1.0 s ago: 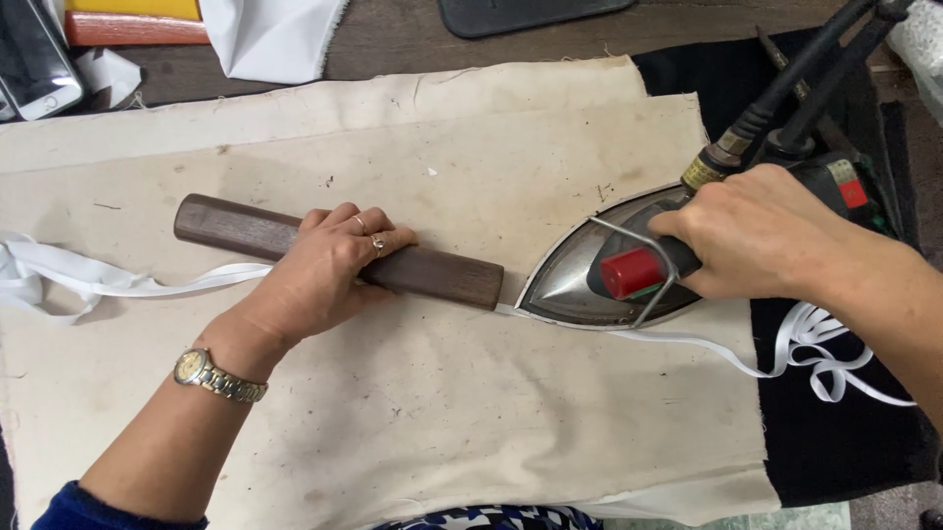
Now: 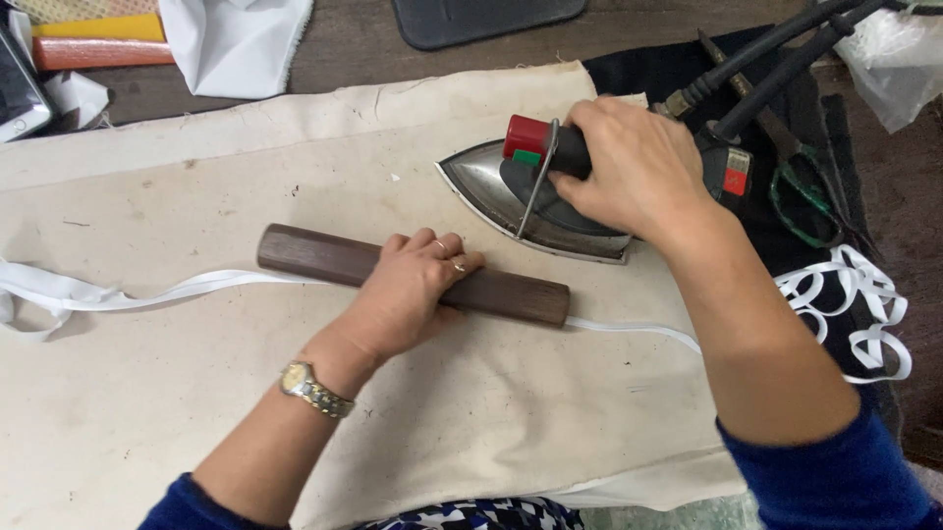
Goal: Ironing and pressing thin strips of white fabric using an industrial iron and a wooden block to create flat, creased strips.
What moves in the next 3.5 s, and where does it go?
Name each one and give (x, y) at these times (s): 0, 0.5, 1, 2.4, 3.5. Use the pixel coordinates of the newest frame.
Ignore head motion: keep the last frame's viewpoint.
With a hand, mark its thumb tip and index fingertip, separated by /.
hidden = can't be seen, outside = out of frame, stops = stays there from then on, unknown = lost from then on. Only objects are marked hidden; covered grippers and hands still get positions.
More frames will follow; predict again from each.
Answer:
dark brown wooden block: (414, 275) (353, 269) (89, 203) stops
long white fabric strip: (582, 324) (582, 324) (582, 324) (450, 357) (467, 307)
left hand: (433, 294)/(483, 263) (409, 299)/(431, 256) (274, 258)/(279, 223) (223, 372)/(219, 344) (228, 277)/(209, 237)

